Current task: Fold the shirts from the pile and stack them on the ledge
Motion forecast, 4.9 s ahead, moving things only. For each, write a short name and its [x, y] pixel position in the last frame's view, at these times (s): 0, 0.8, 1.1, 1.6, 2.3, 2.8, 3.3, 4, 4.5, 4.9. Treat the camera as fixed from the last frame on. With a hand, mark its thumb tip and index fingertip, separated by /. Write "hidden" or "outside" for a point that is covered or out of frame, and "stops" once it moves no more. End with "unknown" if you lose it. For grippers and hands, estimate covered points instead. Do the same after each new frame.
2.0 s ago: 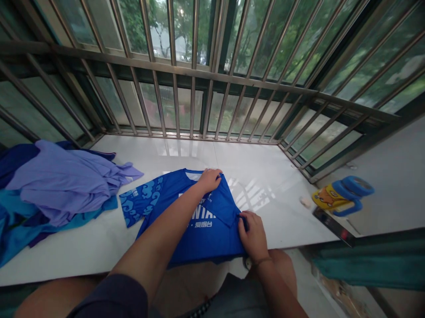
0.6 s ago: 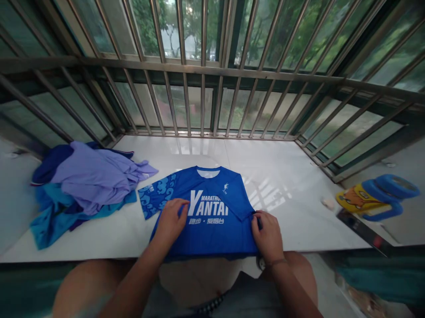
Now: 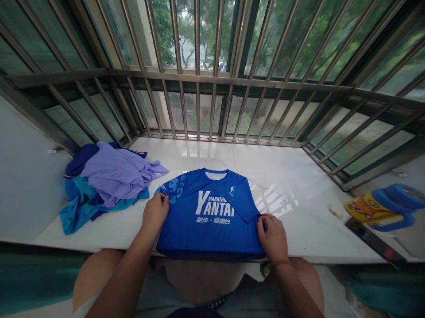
left hand: [167, 196]/[166, 198] [178, 217]/[178, 204] [176, 213]/[179, 208] [183, 216]/[181, 201] [171, 209]/[179, 205] [171, 209]/[179, 206] [171, 210]/[177, 209] [174, 207]/[176, 209] stops
right hand: [259, 219]/[258, 220] [229, 214]/[227, 211] [205, 198]/[207, 193] [198, 186]/[199, 190] [203, 199]/[204, 196] [193, 175]/[194, 175] [187, 171]/[188, 172] [187, 173]/[188, 175] [182, 177]/[183, 172] [180, 218]/[184, 200]

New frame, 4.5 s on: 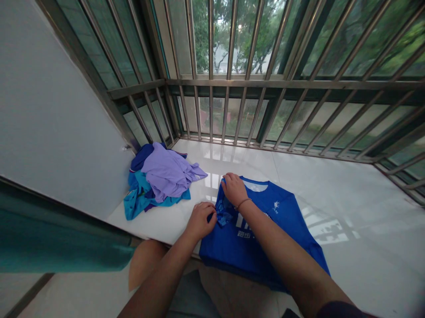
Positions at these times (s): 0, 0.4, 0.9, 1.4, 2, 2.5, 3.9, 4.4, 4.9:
blue marathon T-shirt: [256, 231] [257, 232] [256, 231] [254, 231] [253, 230] [252, 226] [256, 247] stops
left hand: [215, 214]/[217, 215] [213, 211]/[215, 215] [217, 214]/[221, 203] [223, 218]/[224, 202] [224, 185]/[221, 179] [238, 180]/[237, 177] [217, 204]/[220, 203] [219, 211]/[218, 209] [216, 210]/[218, 211]
right hand: [222, 184]/[223, 179] [220, 227]/[223, 207] [243, 229]/[247, 209] [271, 236]/[276, 220] [282, 223]/[279, 214] [273, 185]/[273, 183] [301, 228]/[302, 225] [307, 223]/[305, 226] [308, 232]/[305, 228]

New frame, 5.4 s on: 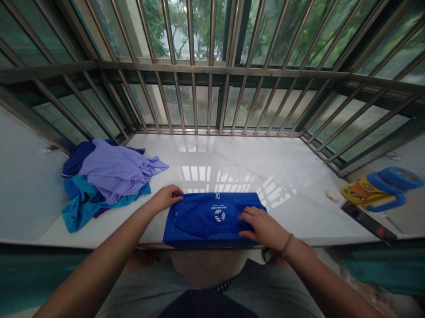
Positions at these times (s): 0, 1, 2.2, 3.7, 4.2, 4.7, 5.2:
left hand: [183, 198]/[182, 196] [183, 196]/[181, 196] [185, 178]/[181, 176] [153, 204]/[155, 202] [168, 196]/[166, 202] [168, 195]/[167, 198] [172, 198]/[169, 198]
right hand: [242, 228]/[240, 217] [245, 234]/[244, 235] [247, 180]/[246, 180] [261, 207]/[259, 205] [259, 196]/[257, 201] [256, 197]/[255, 200] [256, 199]/[258, 202]

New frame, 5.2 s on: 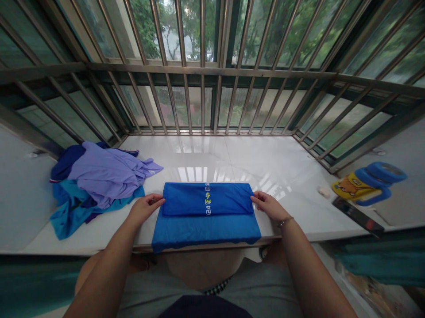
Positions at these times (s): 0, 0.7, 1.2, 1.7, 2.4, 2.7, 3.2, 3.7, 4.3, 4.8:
blue marathon T-shirt: [207, 214] [207, 215] [207, 214] [207, 214] [207, 213] [207, 213] [206, 213] [208, 211] [210, 192] [210, 197]
left hand: [166, 200]/[163, 200] [164, 198]/[161, 201] [164, 198]/[161, 201] [164, 198]/[160, 200] [178, 198]/[176, 186] [177, 195]/[172, 183] [171, 185]/[172, 178] [178, 180]/[176, 179] [172, 190]/[175, 189] [168, 216]/[172, 213]
right hand: [250, 197]/[253, 201] [250, 198]/[256, 203] [248, 199]/[252, 196] [252, 197]/[253, 197] [246, 199]/[246, 187] [244, 198]/[248, 186] [240, 189]/[239, 179] [242, 177]/[240, 176] [254, 184]/[250, 184] [257, 211]/[252, 209]

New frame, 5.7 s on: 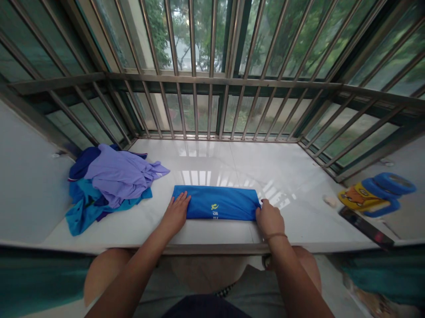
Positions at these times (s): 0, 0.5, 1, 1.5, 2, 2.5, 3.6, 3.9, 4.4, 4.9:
blue marathon T-shirt: [215, 202] [216, 202] [215, 203] [215, 204] [216, 204] [221, 188] [239, 205] [215, 204] [217, 207] [225, 200]
left hand: [182, 207]/[191, 196] [210, 199]/[211, 187] [181, 195]/[177, 185] [178, 192]/[175, 184] [184, 195]/[180, 191] [178, 199]/[178, 198] [176, 194]/[176, 194] stops
right hand: [260, 205]/[262, 200] [215, 196]/[220, 185] [249, 200]/[259, 193] [249, 199]/[256, 189] [251, 198]/[250, 194] [269, 197]/[264, 192] [274, 198]/[278, 199] [229, 201]/[228, 196] [200, 224]/[196, 212] [205, 212]/[200, 201]

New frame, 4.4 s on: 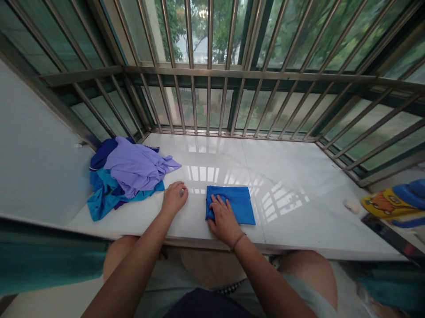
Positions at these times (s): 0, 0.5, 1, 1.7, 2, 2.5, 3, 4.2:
blue marathon T-shirt: [231, 204] [239, 198] [315, 195] stops
left hand: [186, 189]/[186, 190] [185, 190]/[187, 190] [185, 189]/[186, 190] [161, 185]/[152, 181] [164, 185]/[161, 178] [212, 213]/[214, 214] [276, 273]/[274, 267] [204, 204]/[205, 196]
right hand: [212, 220]/[208, 207] [217, 208]/[212, 197] [285, 201]/[283, 193] [269, 220]/[269, 210] stops

